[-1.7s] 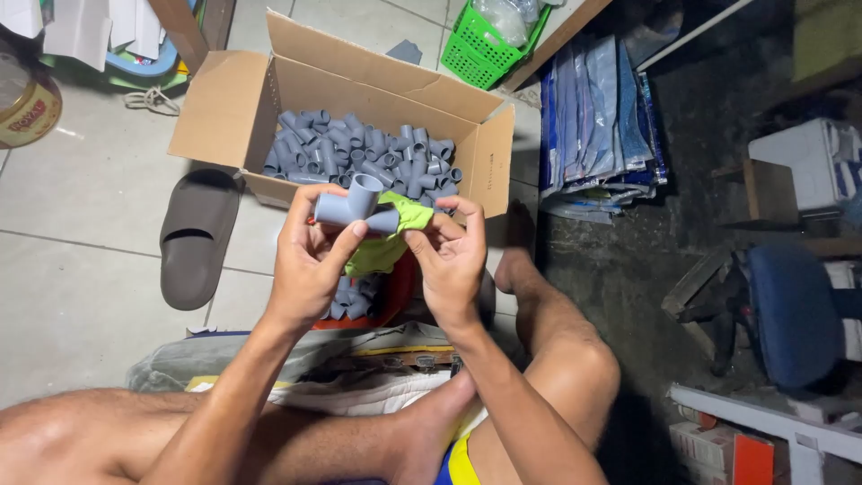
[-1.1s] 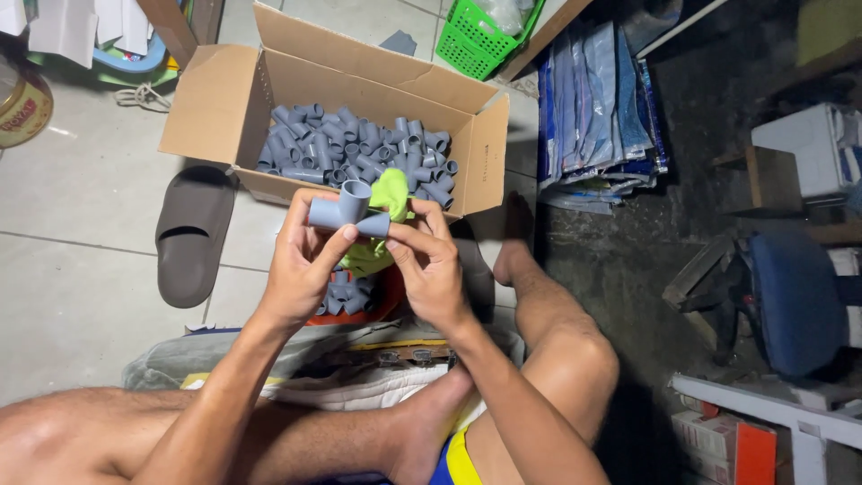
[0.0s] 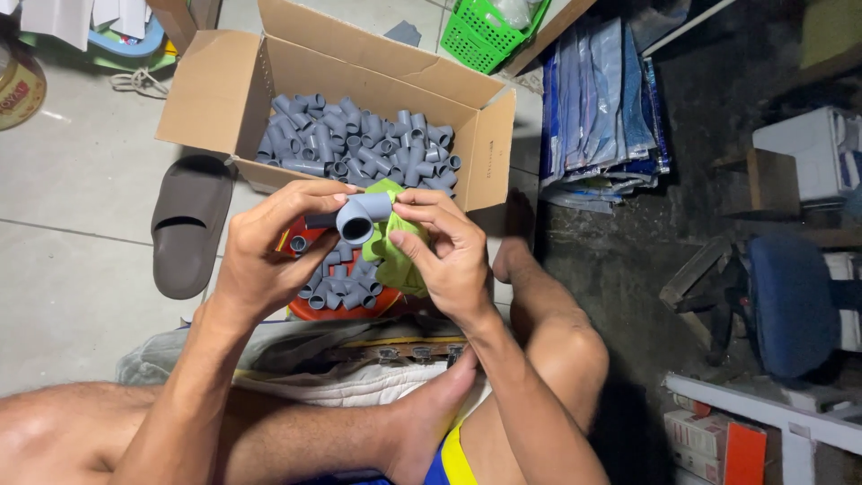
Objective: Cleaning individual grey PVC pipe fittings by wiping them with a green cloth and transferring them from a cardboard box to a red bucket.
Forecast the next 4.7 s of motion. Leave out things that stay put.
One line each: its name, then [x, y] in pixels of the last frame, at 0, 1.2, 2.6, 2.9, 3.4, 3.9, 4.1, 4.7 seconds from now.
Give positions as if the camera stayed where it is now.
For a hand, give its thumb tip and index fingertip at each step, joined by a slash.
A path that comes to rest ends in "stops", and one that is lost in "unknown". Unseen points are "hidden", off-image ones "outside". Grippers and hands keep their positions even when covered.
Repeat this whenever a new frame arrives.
grey PVC tee fitting: [358, 216] [360, 219] [329, 194] [324, 196] [327, 208] [322, 209] [334, 216] [323, 200]
green cloth: [393, 249] [389, 239] [367, 250] [382, 238] [380, 248] [369, 261] [381, 255] [366, 244]
left hand: [349, 227]/[352, 201] [355, 236]/[351, 207] [337, 202]/[324, 171] [336, 204]/[318, 182] [341, 210]/[315, 181] [343, 217]/[309, 189] [354, 225]/[323, 195] [335, 207]/[305, 181]
right hand: [388, 231]/[394, 209] [405, 228]/[404, 221] [375, 214]/[402, 197] [369, 217]/[376, 206] [373, 232]/[373, 219] [369, 231]/[372, 213] [376, 232]/[388, 217] [376, 220]/[380, 204]

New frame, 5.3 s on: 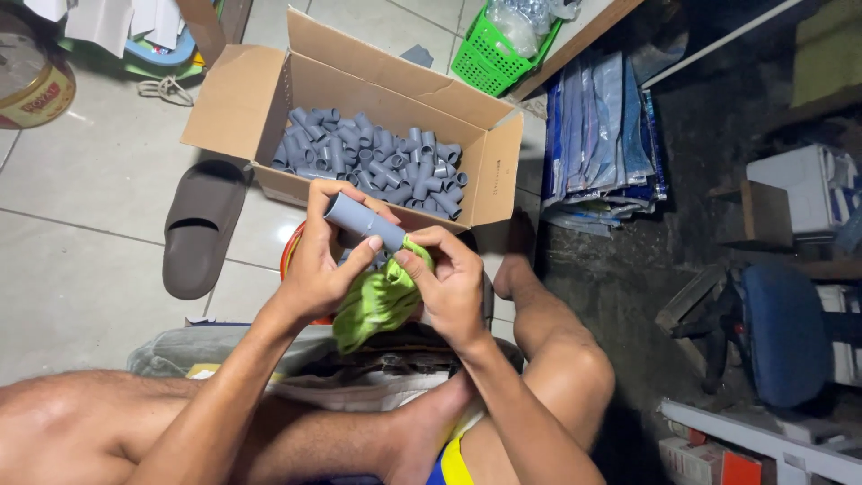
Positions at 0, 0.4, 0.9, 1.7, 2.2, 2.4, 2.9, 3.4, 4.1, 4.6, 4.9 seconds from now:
grey PVC tee fitting: [362, 224] [372, 212] [390, 219] [356, 194] [363, 211] [359, 215] [372, 228] [362, 222] [379, 253] [367, 246] [376, 260]
green cloth: [379, 296] [453, 209] [394, 279] [381, 233] [401, 244] [406, 244] [404, 266] [406, 236] [424, 257] [405, 265] [427, 262]
left hand: [379, 238]/[358, 202] [353, 201]/[363, 181] [365, 225]/[381, 202] [341, 215]/[358, 187] [352, 234]/[377, 204] [342, 236]/[373, 211] [358, 250]/[386, 218] [376, 229]/[385, 197] [373, 265]/[399, 232] [382, 256]/[393, 224] [378, 271]/[401, 242]
right hand: [398, 251]/[407, 241] [413, 235]/[404, 231] [423, 228]/[414, 222] [376, 236]/[373, 215] [397, 242]/[398, 224] [401, 235]/[389, 219] [408, 232]/[407, 216] [420, 212]/[395, 198] [403, 242]/[414, 230] [397, 256]/[398, 230] [406, 257]/[407, 236]

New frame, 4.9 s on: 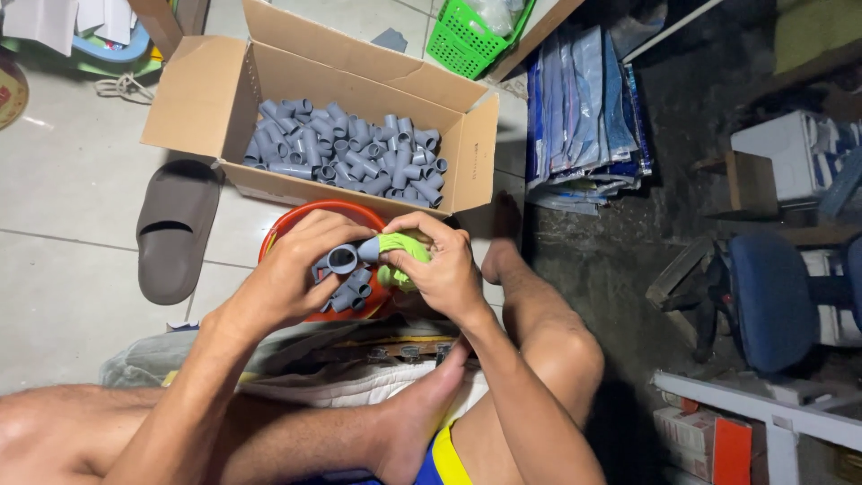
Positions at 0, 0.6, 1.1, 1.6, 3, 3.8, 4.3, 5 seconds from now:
grey PVC tee fitting: [349, 256] [345, 235] [342, 238] [304, 198] [333, 242] [322, 231] [331, 230] [339, 248]
green cloth: [401, 256] [387, 249] [373, 258] [405, 253] [380, 218] [372, 231] [388, 220] [385, 252]
left hand: [352, 267]/[374, 236] [356, 249]/[364, 221] [348, 245]/[364, 216] [307, 218]/[308, 179] [369, 258]/[355, 249] [354, 240]/[354, 224] [364, 237]/[332, 209] [364, 261]/[352, 234]
right hand: [380, 252]/[379, 230] [385, 238]/[381, 229] [387, 230]/[380, 221] [423, 218]/[412, 192] [396, 211]/[386, 202] [355, 228]/[355, 208] [395, 213]/[408, 198] [375, 231]/[372, 223]

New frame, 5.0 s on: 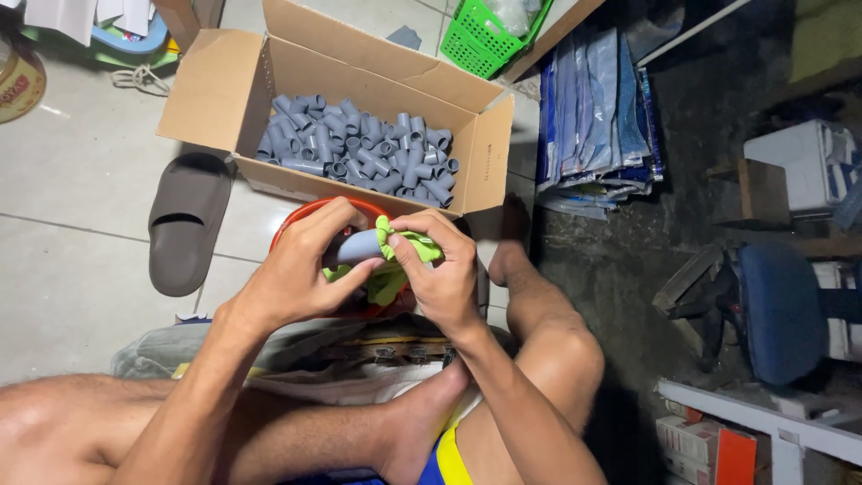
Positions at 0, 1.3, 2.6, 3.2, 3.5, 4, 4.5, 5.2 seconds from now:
grey PVC tee fitting: [354, 248] [338, 224] [365, 220] [341, 206] [373, 230] [346, 210] [358, 235] [353, 248]
green cloth: [400, 253] [387, 221] [387, 240] [385, 238] [382, 266] [425, 222] [386, 251] [400, 240]
left hand: [379, 261]/[368, 233] [362, 237]/[366, 207] [369, 234]/[379, 200] [344, 229]/[341, 186] [348, 223]/[372, 214] [336, 221]/[359, 184] [361, 250]/[379, 208] [384, 245]/[384, 227]
right hand: [391, 231]/[388, 223] [387, 230]/[375, 218] [405, 220]/[408, 197] [378, 221]/[380, 207] [403, 223]/[393, 205] [422, 222]/[426, 199] [385, 238]/[378, 219] [384, 228]/[388, 217]

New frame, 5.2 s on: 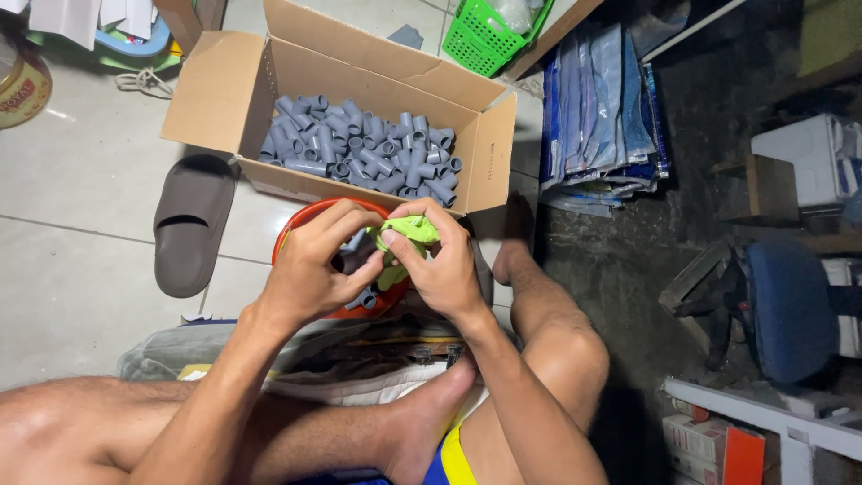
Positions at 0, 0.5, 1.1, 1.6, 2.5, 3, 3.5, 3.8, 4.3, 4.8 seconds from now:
grey PVC tee fitting: [356, 251] [351, 247] [351, 249] [360, 239] [396, 213] [418, 205] [418, 212] [417, 217] [397, 223] [404, 216]
green cloth: [403, 242] [375, 216] [355, 202] [367, 197] [346, 208] [356, 252] [350, 230] [352, 240] [343, 262] [353, 216]
left hand: [386, 247]/[387, 229] [375, 235]/[359, 234] [345, 206]/[343, 220] [376, 227]/[368, 203] [327, 201]/[329, 147] [375, 229]/[370, 208] [377, 236]/[376, 198] [370, 228]/[380, 220] [358, 232]/[361, 228] [351, 213]/[366, 206]
right hand: [387, 230]/[390, 219] [382, 243]/[379, 216] [352, 262]/[373, 226] [369, 256]/[380, 235] [430, 204]/[406, 211] [404, 220]/[421, 178] [410, 218]/[427, 167] [407, 223]/[420, 182] [386, 240]/[392, 195] [400, 219]/[404, 188]

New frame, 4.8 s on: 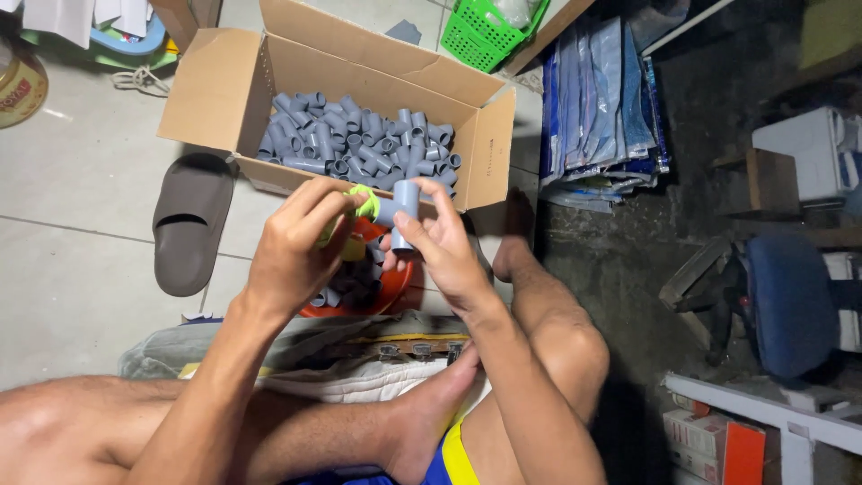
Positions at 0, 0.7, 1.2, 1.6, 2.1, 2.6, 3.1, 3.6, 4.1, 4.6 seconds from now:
grey PVC tee fitting: [403, 213] [417, 212] [428, 213] [396, 208] [404, 212] [380, 214] [399, 206] [406, 229] [387, 223] [401, 236]
green cloth: [352, 213] [340, 220] [345, 226] [332, 234] [346, 235] [330, 229] [344, 227] [351, 228] [344, 240] [345, 252]
left hand: [350, 210]/[364, 203] [344, 205]/[356, 178] [378, 246]/[388, 200] [344, 220]/[343, 188] [360, 218]/[351, 203] [334, 202]/[322, 179] [360, 213]/[361, 203] [363, 238]/[374, 196] [344, 224]/[355, 203] [359, 233]/[365, 213]
right hand: [399, 216]/[403, 185] [405, 220]/[409, 174] [430, 215]/[423, 188] [400, 203]/[384, 185] [405, 215]/[398, 187] [386, 207]/[370, 195] [407, 198]/[390, 189] [404, 227]/[399, 212] [383, 225]/[382, 203] [399, 243]/[391, 217]

